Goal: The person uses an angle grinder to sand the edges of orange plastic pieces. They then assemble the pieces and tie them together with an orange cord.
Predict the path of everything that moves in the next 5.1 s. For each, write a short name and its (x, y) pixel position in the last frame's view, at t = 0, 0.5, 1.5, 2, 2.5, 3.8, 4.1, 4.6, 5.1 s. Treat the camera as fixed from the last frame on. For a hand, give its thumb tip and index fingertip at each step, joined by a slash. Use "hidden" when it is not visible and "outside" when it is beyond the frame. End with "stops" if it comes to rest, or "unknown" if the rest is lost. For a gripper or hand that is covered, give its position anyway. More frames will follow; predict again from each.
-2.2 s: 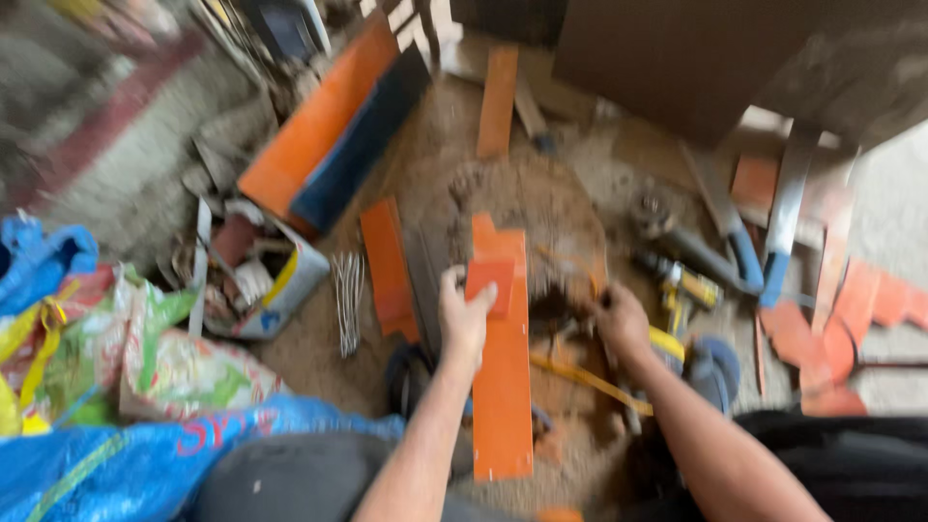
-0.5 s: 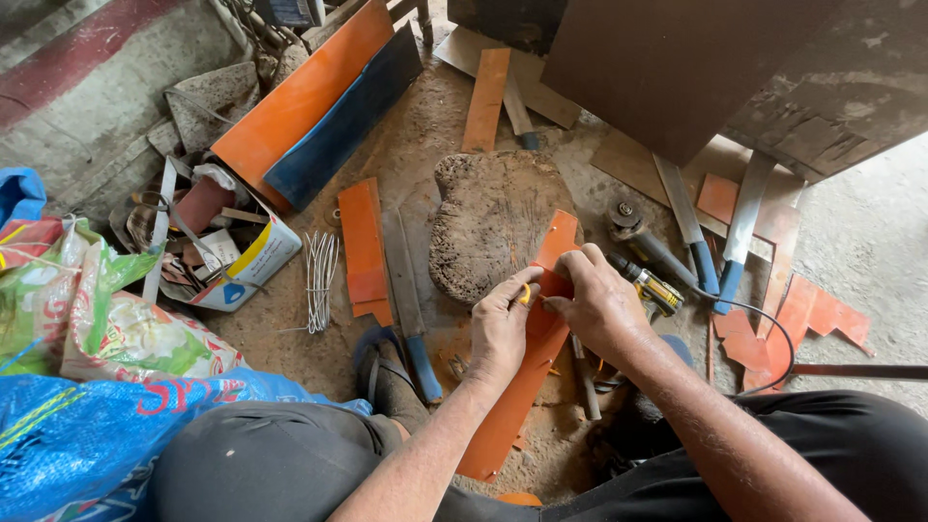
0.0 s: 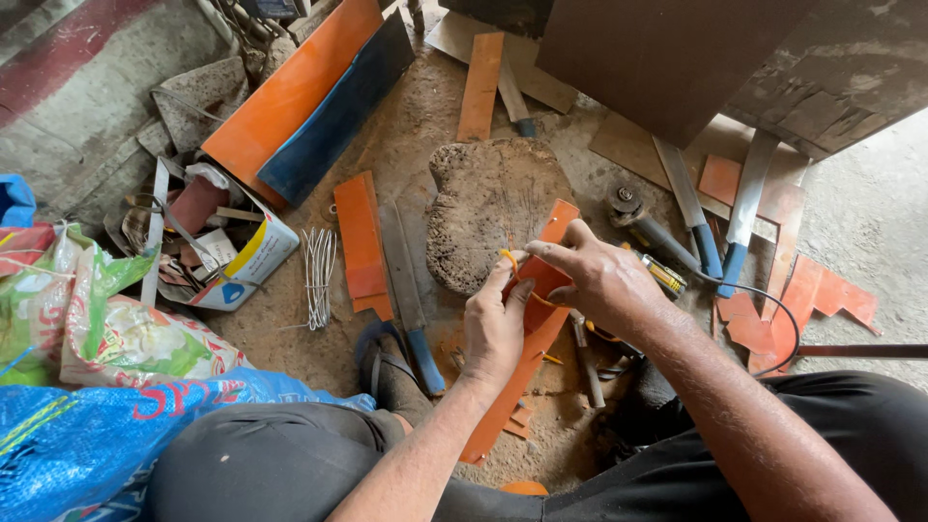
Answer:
long notched orange plastic sheath: (531, 345) (535, 353) (529, 322) (543, 340) (556, 349) (556, 336) (549, 338) (558, 344) (551, 351)
small square orange plastic piece: (547, 278) (572, 299) (626, 344) (624, 353) (629, 347) (595, 296) (590, 295) (582, 296) (571, 304)
orange cord: (536, 294) (556, 311) (549, 274) (541, 287) (564, 284) (516, 279) (505, 280) stops
left hand: (531, 279)/(520, 248) (540, 291)/(529, 283) (516, 258)/(514, 290) (558, 289)/(564, 279) (551, 284)/(557, 265) (548, 271)/(573, 260) (550, 271)/(573, 264) (548, 280)/(568, 270) (572, 300)/(576, 274)
right hand: (553, 304)/(528, 242) (558, 281)/(557, 264) (582, 280)/(573, 277) (583, 288)/(578, 285) (597, 278)/(594, 275) (627, 286)/(631, 264) (620, 287)/(626, 264) (603, 295)/(619, 270) (593, 302)/(604, 282)

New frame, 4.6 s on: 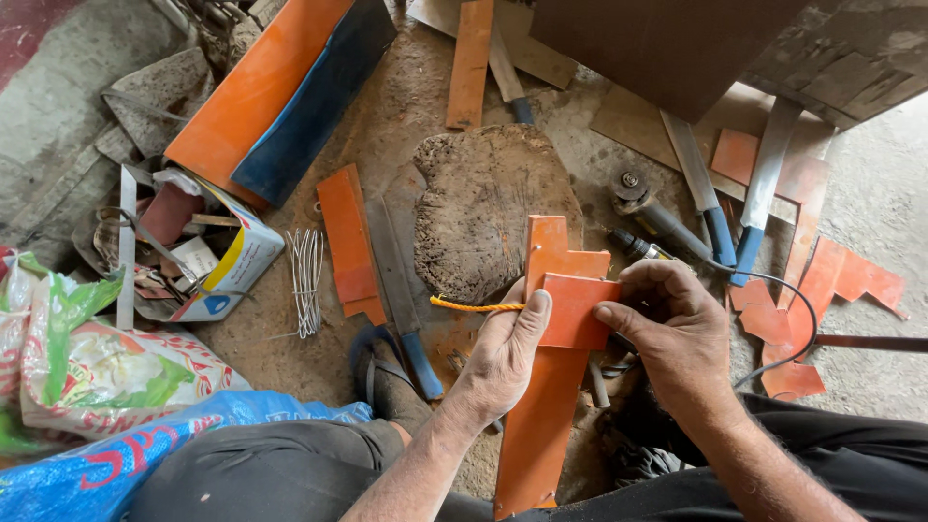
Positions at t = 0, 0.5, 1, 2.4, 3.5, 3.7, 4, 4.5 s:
long notched orange plastic sheath: (551, 370) (544, 376) (548, 372) (540, 386) (550, 369) (547, 363) (544, 369) (544, 357)
small square orange plastic piece: (577, 312) (566, 319) (565, 326) (531, 317) (559, 314) stops
orange cord: (493, 307) (488, 303) (489, 303) (579, 339) (612, 383) (609, 380) (607, 381) (586, 389)
left hand: (538, 301)/(562, 282) (566, 321)/(570, 287) (561, 328)/(577, 293) (518, 309)/(536, 307) (502, 304)/(554, 305) (510, 298)/(557, 296) (513, 304)/(554, 289) (536, 321)/(562, 301)
right hand: (602, 308)/(619, 279) (590, 315)/(603, 290) (603, 318)/(596, 292) (581, 369)/(581, 336) (602, 324)/(584, 315) (603, 322)/(582, 307) (596, 323)/(579, 314) (603, 317)/(587, 304)

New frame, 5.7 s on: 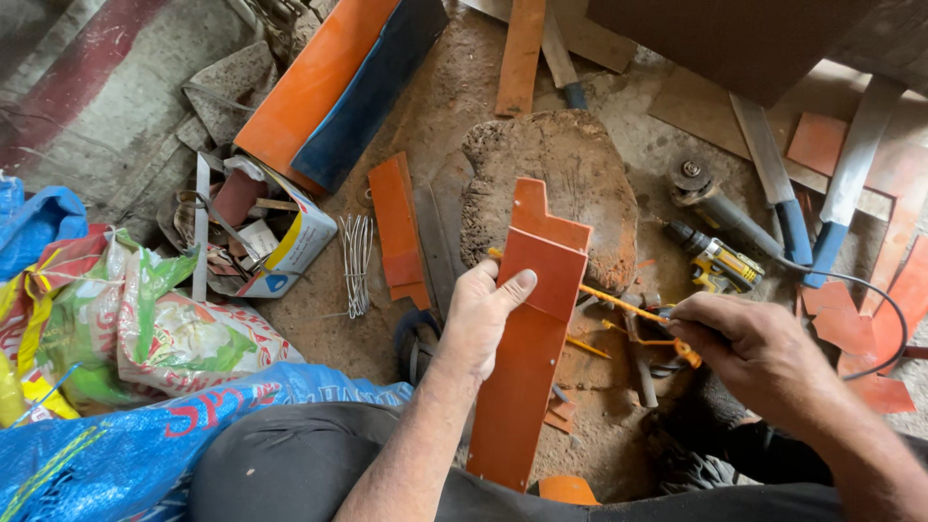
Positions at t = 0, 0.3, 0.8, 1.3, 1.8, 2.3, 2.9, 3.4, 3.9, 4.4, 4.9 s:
long notched orange plastic sheath: (528, 336) (543, 331) (492, 374) (512, 384) (508, 385) (593, 353) (576, 353) (578, 357) (581, 364) (594, 365) (602, 370)
small square orange plastic piece: (541, 274) (567, 285) (603, 320) (635, 351) (627, 344) (620, 338) (601, 296) (587, 292) (583, 292) (595, 302) (595, 313)
orange cord: (616, 302) (626, 333) (606, 324) (620, 336) (612, 348) (587, 281) (495, 250) (517, 254) (527, 247) (518, 249) (511, 266)
left hand: (532, 272)/(539, 267) (558, 283)/(556, 272) (601, 335)/(593, 323) (620, 355)/(603, 346) (608, 341)/(600, 329) (617, 339)/(602, 330) (594, 297)/(598, 284) (578, 288)/(591, 272) (571, 282)/(587, 271) (583, 296)/(592, 280) (593, 311)/(604, 295)
right hand: (669, 330)/(676, 321) (661, 329)/(657, 299) (618, 332)/(616, 306) (634, 282)/(642, 270) (609, 350)/(618, 328) (633, 314)/(641, 247) (645, 307)/(628, 288) (636, 337)/(625, 318) (629, 334)/(632, 325) (633, 326)/(625, 306) (635, 327)/(623, 311)

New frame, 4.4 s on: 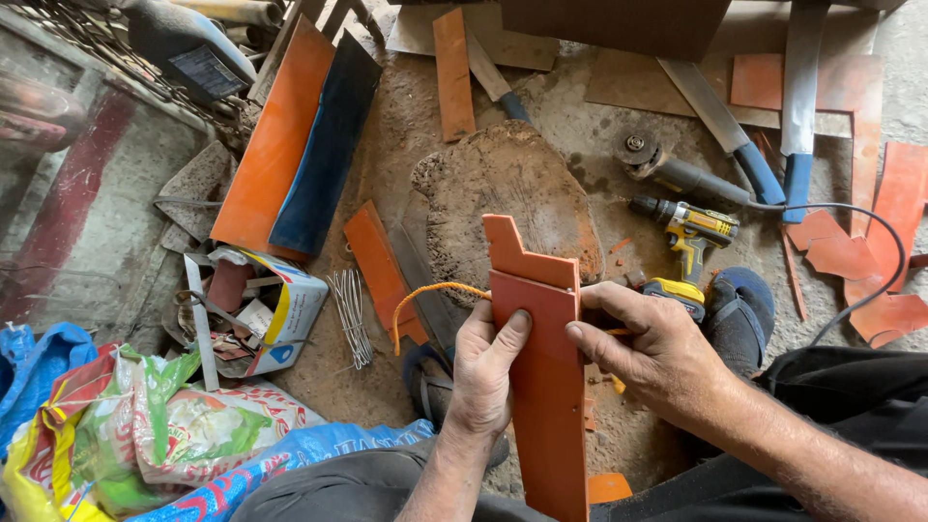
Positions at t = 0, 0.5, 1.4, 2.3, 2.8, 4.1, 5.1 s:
long notched orange plastic sheath: (548, 380) (558, 382) (599, 350) (592, 341) (587, 327) (545, 395) (552, 405)
small square orange plastic piece: (535, 318) (539, 328) (618, 326) (606, 325) (602, 312) (538, 335) (530, 356)
orange cord: (450, 286) (450, 302) (517, 425) (464, 394) (466, 396) (440, 312) (454, 323)
left hand: (519, 315)/(530, 295) (534, 327)/(550, 305) (592, 395)/(580, 332) (539, 351)/(552, 317) (545, 346)/(550, 326) (530, 335)/(554, 326) (517, 355)/(539, 343)
right hand: (573, 333)/(565, 313) (575, 334)/(564, 319) (643, 299)/(623, 293) (648, 305)/(631, 296) (655, 307)/(634, 289) (598, 359)/(604, 349) (566, 376)/(548, 351)

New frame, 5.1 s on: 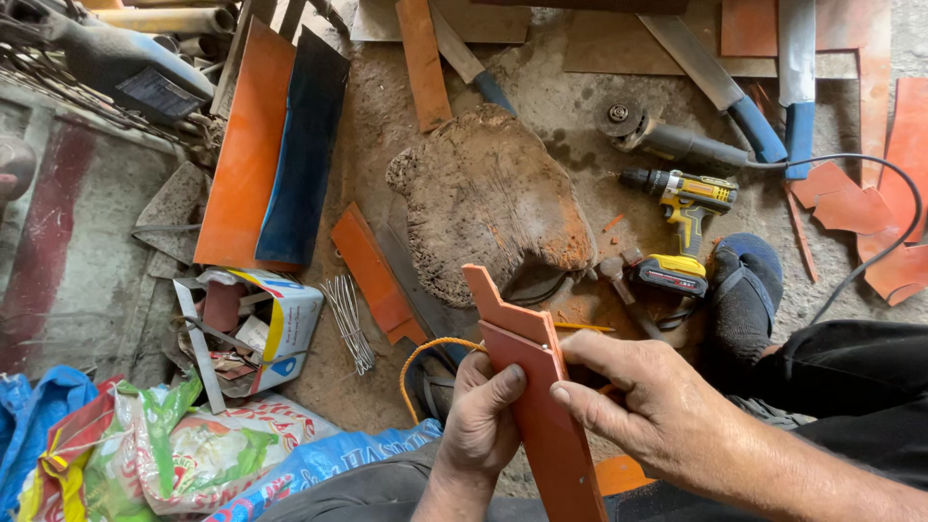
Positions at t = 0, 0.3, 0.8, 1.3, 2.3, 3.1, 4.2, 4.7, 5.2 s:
long notched orange plastic sheath: (548, 421) (549, 421) (544, 417) (542, 417) (544, 418) (553, 412) (575, 384) (593, 377) (585, 362)
small square orange plastic piece: (522, 370) (523, 368) (523, 368) (513, 362) (517, 361) (536, 364) (575, 330) (605, 329) (599, 333)
orange cord: (442, 341) (443, 341) (575, 378) (583, 380) (573, 380) (418, 357) (447, 397) (560, 432) (554, 434)
left hand: (510, 368)/(534, 350) (508, 368)/(532, 350) (510, 367)/(530, 349) (497, 356)/(519, 343) (495, 354)/(521, 343) (519, 362)/(548, 343) (511, 379)/(549, 347) (567, 407)/(571, 357) (551, 409)/(555, 351)
right hand: (556, 394)/(538, 366) (555, 387)/(546, 372) (592, 409)/(607, 394) (624, 419)/(649, 399) (562, 422)/(556, 371) (576, 372)/(566, 357) (619, 318)/(593, 296) (639, 310)/(618, 299) (640, 305)/(624, 302)

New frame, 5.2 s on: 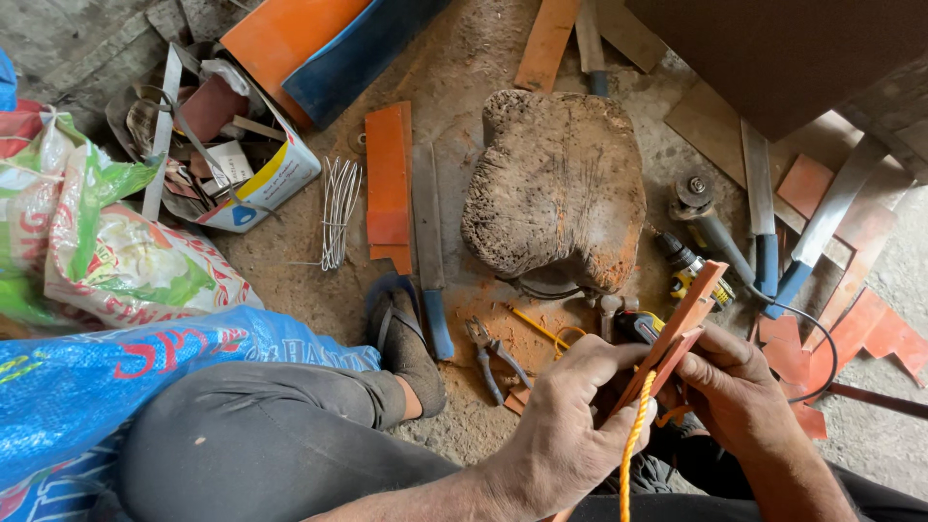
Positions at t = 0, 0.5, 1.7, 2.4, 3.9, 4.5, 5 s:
long notched orange plastic sheath: (639, 381) (651, 364) (611, 415) (596, 410) (579, 387) (595, 390) (584, 380)
small square orange plastic piece: (670, 362) (673, 358) (638, 367) (611, 362) (574, 329) (598, 327) (599, 327)
orange cord: (634, 432) (609, 430) (509, 397) (487, 353) (616, 372) (641, 369) (480, 282)
left hand: (654, 409)/(664, 359) (663, 386)/(671, 368) (641, 370)/(668, 347) (606, 354)/(634, 346) (558, 310)/(589, 327) (576, 308)/(594, 312) (603, 319)/(608, 304)
right hand: (685, 356)/(664, 347) (689, 360)/(669, 340) (666, 376)/(657, 361) (645, 374)/(624, 340) (634, 408)/(646, 385) (641, 399)/(649, 376) (628, 384)/(622, 364)

